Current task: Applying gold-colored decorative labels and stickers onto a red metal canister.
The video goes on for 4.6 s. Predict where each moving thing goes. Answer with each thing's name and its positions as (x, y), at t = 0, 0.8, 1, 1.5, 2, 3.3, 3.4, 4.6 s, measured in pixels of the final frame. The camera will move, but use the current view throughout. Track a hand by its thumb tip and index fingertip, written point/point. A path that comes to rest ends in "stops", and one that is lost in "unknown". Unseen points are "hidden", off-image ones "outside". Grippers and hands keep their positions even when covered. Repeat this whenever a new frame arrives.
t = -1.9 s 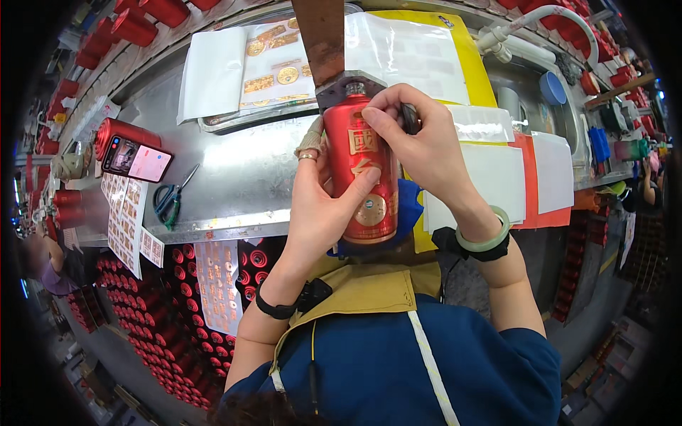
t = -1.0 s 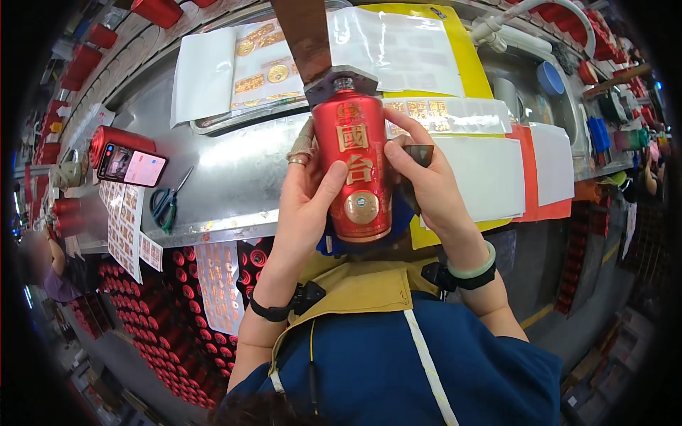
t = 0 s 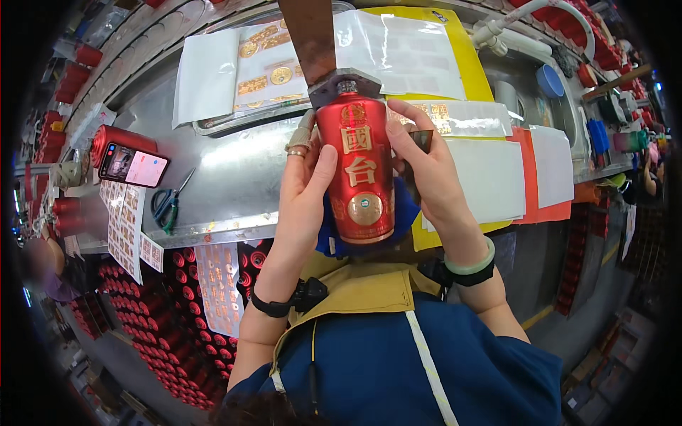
dark flat scraper card: (420, 145) (411, 131) (408, 120) (391, 88) (387, 107) (366, 117) (367, 113) (414, 81)
left hand: (331, 146)/(321, 114) (341, 131)/(325, 99) (344, 122)/(330, 98) (307, 132)/(318, 112) (321, 139)/(340, 121) (292, 128)/(342, 125) (290, 128)/(339, 125) (338, 130)/(330, 104)
right hand: (385, 127)/(386, 108) (364, 126)/(374, 103) (361, 116)/(370, 101) (404, 88)/(394, 64) (419, 112)/(395, 101) (372, 165)/(356, 161) (380, 148)/(365, 145) (419, 89)/(418, 64)

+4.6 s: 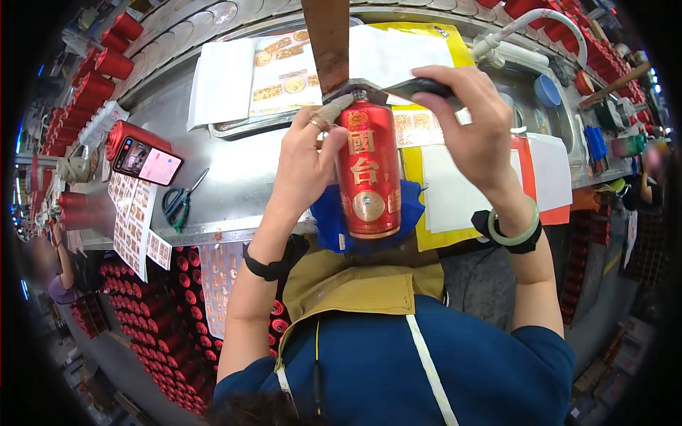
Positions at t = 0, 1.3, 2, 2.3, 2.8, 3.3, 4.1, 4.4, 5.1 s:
dark flat scraper card: (418, 89) (391, 172) (412, 158) (414, 157) (413, 150) (423, 177) (430, 178) (425, 158) (346, 96)
left hand: (349, 134)/(341, 111) (292, 138)/(343, 142) (359, 159)/(350, 136) (354, 157)/(346, 133) (351, 155)/(347, 134) (381, 196)/(373, 141) (357, 179)/(358, 126) (360, 183)/(358, 129) (246, 151)/(305, 122)
right hand: (422, 96)/(421, 74) (388, 188)/(389, 168) (371, 165)/(396, 149) (376, 163)/(395, 151) (379, 146)/(394, 148) (408, 146)/(401, 154) (418, 156)/(406, 151) (431, 145)/(423, 122) (361, 101)/(343, 89)

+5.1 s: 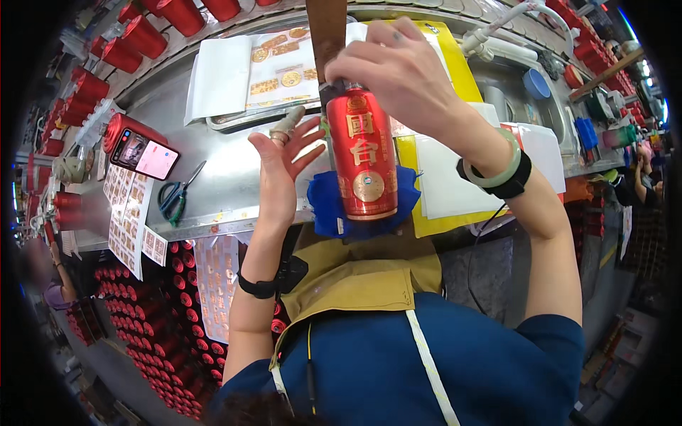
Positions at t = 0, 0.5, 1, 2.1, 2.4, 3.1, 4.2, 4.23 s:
dark flat scraper card: (343, 83) (377, 139) (368, 247) (355, 222) (356, 196) (366, 241) (378, 185) (376, 184)
left hand: (246, 136)/(301, 113) (261, 142)/(329, 129) (282, 135)/(340, 130) (372, 206)/(339, 162) (362, 207)/(330, 166) (358, 215)/(334, 171) (358, 211)/(328, 165) (357, 213)/(326, 167)
right hand: (357, 88)/(340, 76) (399, 157)/(387, 154) (393, 222)/(379, 230) (389, 214)/(375, 209) (385, 209)/(372, 206) (397, 228)/(379, 231) (400, 210)/(387, 204) (405, 194)/(393, 185)

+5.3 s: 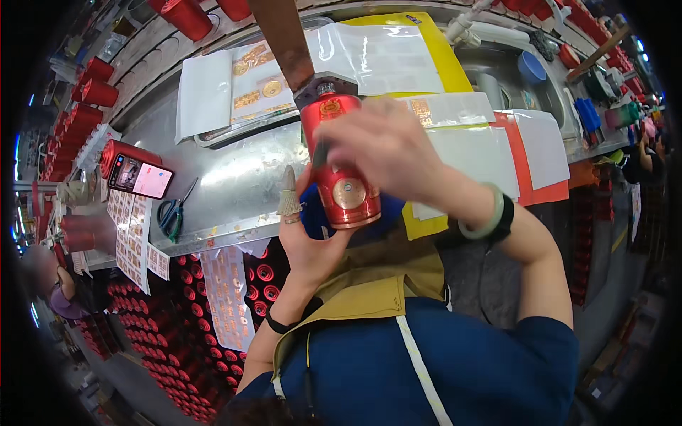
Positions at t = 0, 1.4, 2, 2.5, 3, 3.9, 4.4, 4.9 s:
dark flat scraper card: (322, 152) hidden hidden hidden (388, 117) stops
gold square-seal decal: (421, 110) (479, 96) (458, 71) (340, 145) stops
left hand: (360, 215)/(305, 167) (365, 218)/(319, 163) (363, 213)/(318, 161) (345, 177)/(297, 126) (355, 155)/(324, 122) (354, 159)/(321, 125) (351, 163)/(317, 124) (342, 158)/(317, 125)
right hand: (338, 155)/(332, 141) (479, 98)/(487, 102) (459, 64)/(458, 60) (348, 133)/(338, 120) (344, 123)/(366, 116) (344, 117)/(362, 119) (338, 126)/(362, 116) (351, 116)/(364, 113)

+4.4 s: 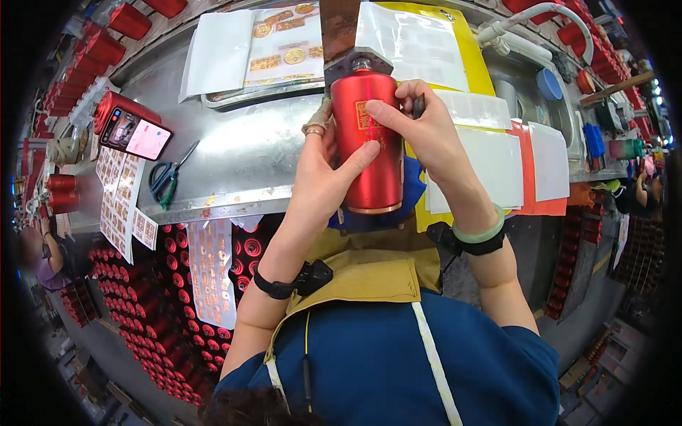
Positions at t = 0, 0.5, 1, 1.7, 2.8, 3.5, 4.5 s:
dark flat scraper card: (418, 105) (417, 105) (394, 188) (394, 191) (442, 134) (417, 116) (362, 220)
left hand: (377, 146)/(341, 99) (369, 139)/(340, 100) (359, 136)/(339, 100) (360, 137)/(338, 101) (306, 112)/(324, 100) (373, 138)/(342, 96) (252, 140)/(269, 120)
right hand: (368, 105)/(390, 99) (385, 96)/(393, 96) (390, 177)/(387, 153) (389, 176)/(384, 154) (440, 124)/(431, 107) (380, 116)/(394, 118) (387, 205)/(370, 202)

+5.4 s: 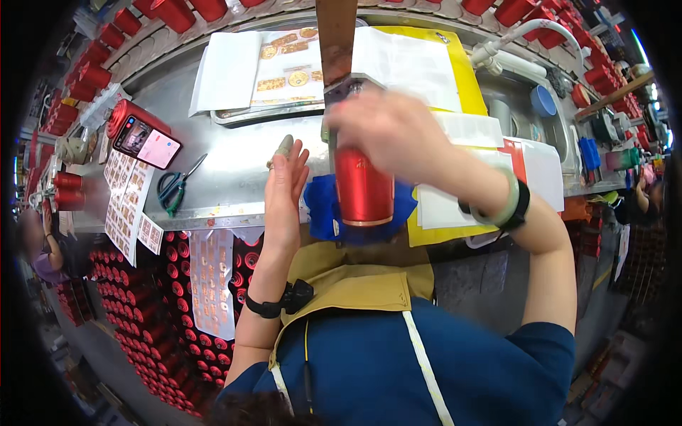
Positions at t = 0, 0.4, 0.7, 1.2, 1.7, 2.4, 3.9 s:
red canister with gold lettering: (362, 160) (362, 160) (360, 161) (369, 162) (410, 244) (273, 398) (263, 376)
dark flat scraper card: (332, 126) (388, 94) (425, 75) (402, 196) (376, 222) (344, 253) (365, 182)
left hand: (269, 156)/(289, 140) (267, 160)/(288, 145) (319, 149)/(315, 129) (360, 93)/(356, 94) (299, 210)/(312, 190) (269, 407)/(268, 407) (260, 370)/(256, 372)
right hand: (355, 147)/(352, 142) (371, 172)/(361, 166) (436, 74)/(429, 58) (362, 217)/(400, 140) (395, 230)/(384, 168) (306, 231)/(313, 238) (356, 155)/(351, 167)

